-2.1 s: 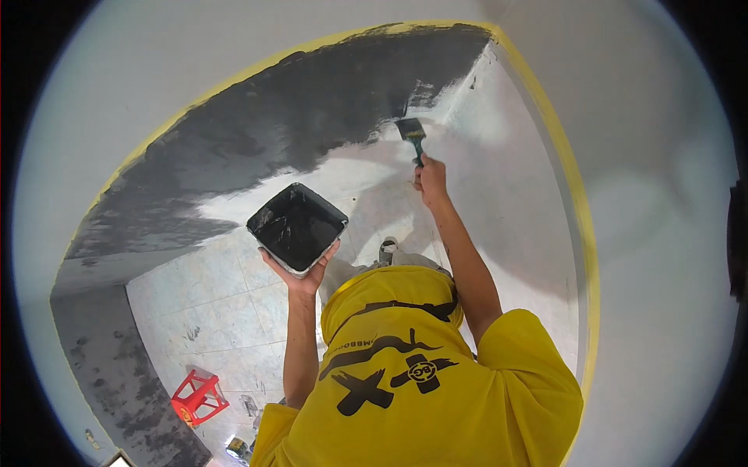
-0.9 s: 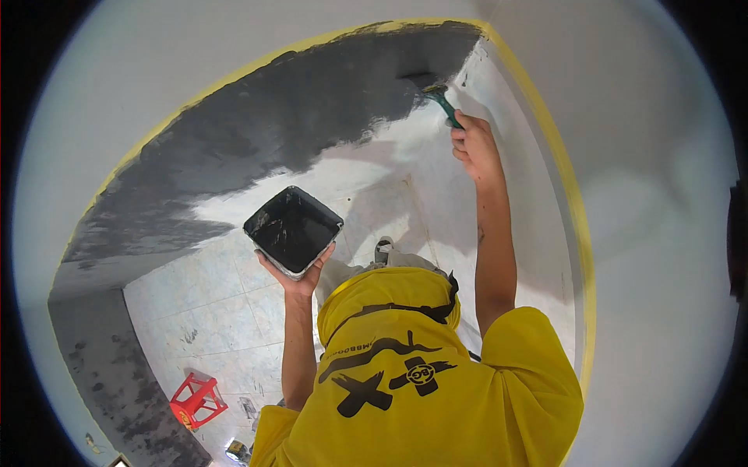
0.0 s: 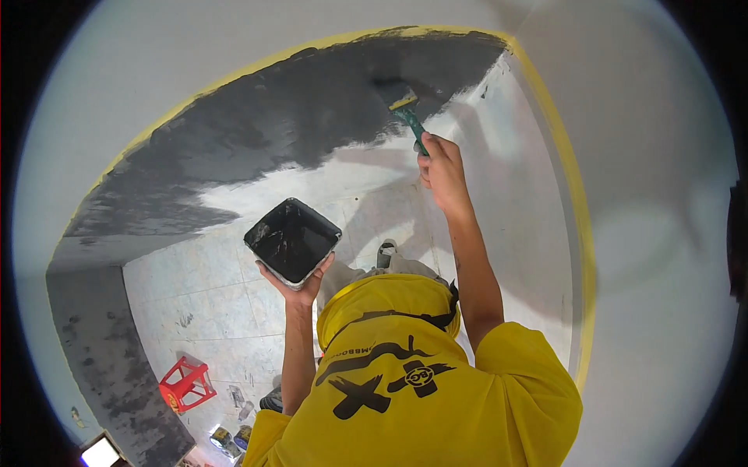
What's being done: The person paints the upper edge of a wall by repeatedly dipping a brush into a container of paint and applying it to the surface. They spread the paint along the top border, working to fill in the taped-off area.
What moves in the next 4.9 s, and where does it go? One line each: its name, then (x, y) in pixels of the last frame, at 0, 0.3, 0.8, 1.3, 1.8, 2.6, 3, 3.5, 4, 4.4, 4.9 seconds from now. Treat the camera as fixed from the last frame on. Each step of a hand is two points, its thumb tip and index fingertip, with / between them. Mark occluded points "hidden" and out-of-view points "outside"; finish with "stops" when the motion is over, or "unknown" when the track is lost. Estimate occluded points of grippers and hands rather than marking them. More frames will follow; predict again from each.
square paint container: (292, 242) (293, 243) (285, 248) (296, 240) (339, 234) (327, 217) (319, 222) (331, 210) (333, 214) (311, 215) (310, 215)
green-handled paintbrush: (408, 114) (395, 132) (389, 185) (361, 212) (381, 219) (450, 145) (448, 121) (453, 125) (450, 131) (454, 137) (461, 126)
left hand: (258, 261)/(291, 229) (259, 261)/(292, 231) (251, 267)/(280, 236) (248, 248)/(279, 215) (283, 233)/(320, 207) (285, 219)/(312, 193) (274, 227)/(304, 199) (285, 214)/(314, 190) (292, 221)/(312, 195) (276, 232)/(299, 200) (273, 229)/(301, 195)
right hand: (424, 134)/(420, 151) (402, 156)/(398, 167) (405, 193)/(409, 209) (392, 216)/(401, 218) (403, 219)/(412, 212) (462, 167)/(459, 172) (454, 144)/(451, 152) (458, 142)/(458, 152) (457, 148)/(456, 158) (459, 151)/(457, 159) (465, 145)/(462, 153)

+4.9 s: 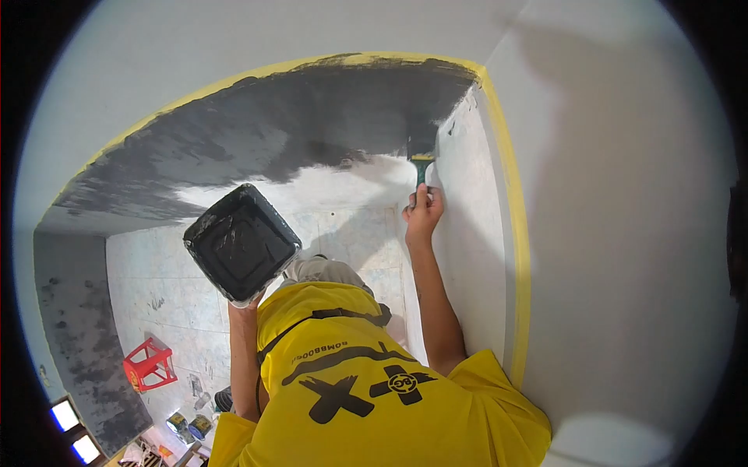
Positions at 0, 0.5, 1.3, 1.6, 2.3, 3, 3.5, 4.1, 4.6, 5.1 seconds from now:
square paint container: (242, 243) (247, 243) (275, 254) (246, 243) stops
green-handled paintbrush: (422, 162) (365, 182) (311, 237) (308, 223) (395, 178) (414, 188) (440, 154) (411, 186) (421, 166) (411, 177)
left hand: (206, 252)/(236, 222) (197, 254)/(231, 223) (220, 246)/(259, 231) (206, 250)/(235, 225) (226, 251)/(250, 233) (216, 248)/(241, 227) (212, 247)/(237, 225) stops
right hand: (423, 184)/(419, 192) (377, 200)/(383, 209) (333, 238)/(348, 240) (335, 228)/(344, 236) (407, 198)/(403, 216) (417, 196)/(409, 212) (441, 174)/(431, 195) (413, 192)/(408, 209) (424, 181)/(418, 201) (414, 187)/(409, 205)

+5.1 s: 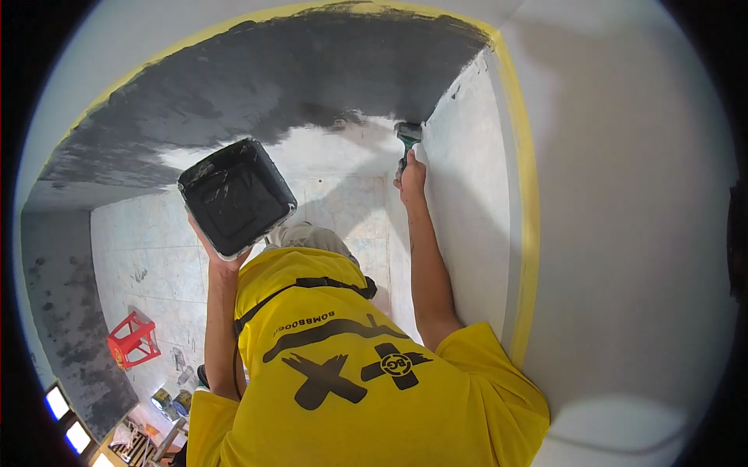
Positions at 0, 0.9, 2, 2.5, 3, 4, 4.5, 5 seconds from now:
green-handled paintbrush: (408, 140) (366, 149) (409, 132) (396, 150) (392, 144) (397, 129) (387, 142) (394, 140)
right hand: (411, 150)/(404, 168) (368, 154)/(366, 169) (413, 150)/(406, 169) (391, 170)/(383, 177) (368, 147)/(366, 154) (373, 131)/(368, 135) (388, 155)/(377, 161) (395, 154)/(388, 169)

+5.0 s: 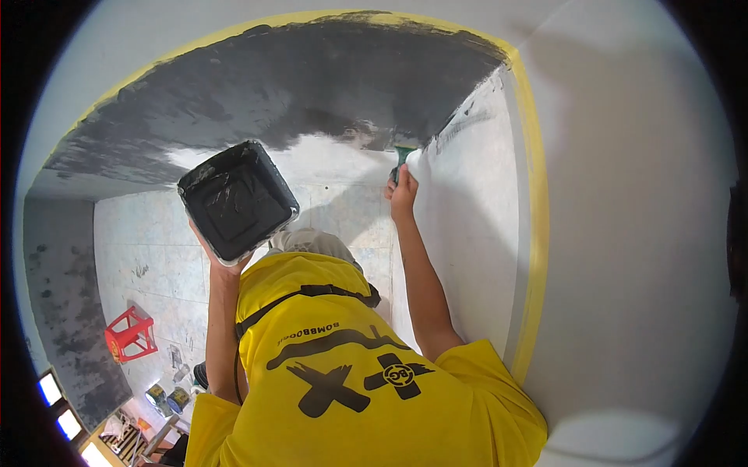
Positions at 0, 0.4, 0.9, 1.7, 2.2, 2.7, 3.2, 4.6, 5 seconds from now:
square paint container: (238, 201) (243, 202) (233, 203) (237, 203) (237, 204) (237, 207) (235, 201) (260, 214) (219, 207)
green-handled paintbrush: (403, 152) (394, 155) (396, 144) (389, 154) (367, 176) (395, 148) (367, 162) (277, 232) (364, 167)
left hand: (194, 203)/(224, 179) (220, 210)/(230, 181) (187, 214)/(215, 186) (193, 209)/(223, 187) (185, 215)/(218, 186) (192, 224)/(220, 192) (190, 211)/(225, 185) (198, 210)/(244, 188) (185, 214)/(217, 187)
right hand: (404, 166)/(396, 180) (398, 161)/(394, 173) (399, 161)/(392, 177) (394, 165)/(388, 179) (371, 170)/(366, 181) (400, 163)/(390, 179) (369, 165)/(369, 177) (304, 230)/(311, 230) (380, 187)/(376, 184)

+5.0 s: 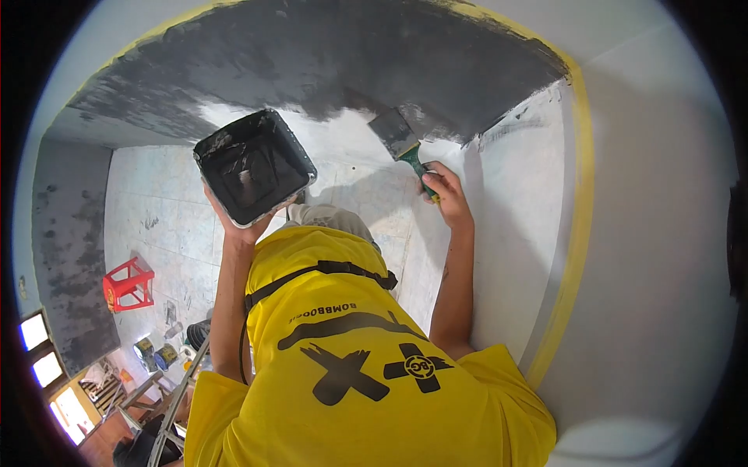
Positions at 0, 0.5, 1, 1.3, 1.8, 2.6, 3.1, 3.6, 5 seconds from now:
square paint container: (254, 166) (260, 164) (267, 167) (266, 168) (269, 170) (278, 175) (299, 184) hidden hidden
green-handled paintbrush: (409, 153) (417, 136) (409, 154) (421, 142) (435, 165) (346, 182) (348, 197) (376, 167) (440, 154)
left hand: (216, 168)/(255, 145) (217, 165)/(264, 142) (226, 168)/(268, 148) (223, 171)/(266, 147) (240, 183)/(266, 152) (220, 166)/(271, 144) (237, 160)/(287, 150) unknown
right hand: (422, 176)/(418, 172) (415, 156)/(414, 156) (404, 169)/(405, 170) (417, 158)/(415, 160) (431, 174)/(432, 175) (377, 192)/(375, 187) (375, 204)/(376, 200) (401, 182)/(399, 180) (440, 168)/(440, 171)

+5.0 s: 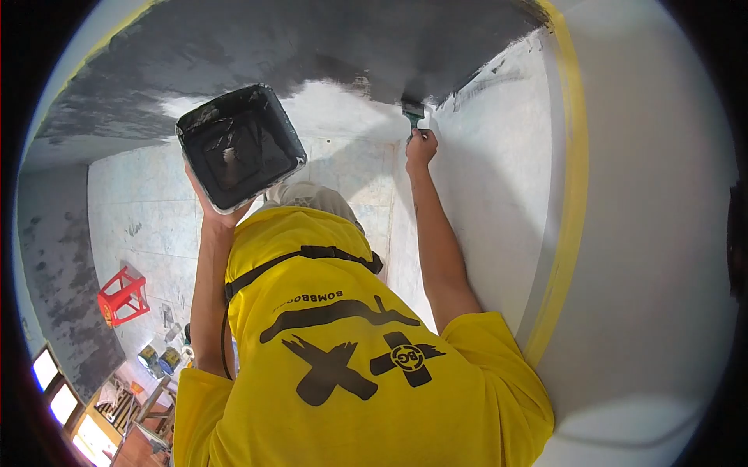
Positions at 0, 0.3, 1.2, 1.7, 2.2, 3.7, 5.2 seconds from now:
green-handled paintbrush: (414, 117) (418, 114) (417, 128) (424, 115) (313, 144) (422, 121) (413, 128)
right hand: (415, 131)/(415, 135) (414, 132)/(412, 136) (417, 138)/(415, 143) (420, 132)/(419, 134) (349, 148)/(351, 142) (421, 134)/(420, 135) (413, 147)/(408, 149)

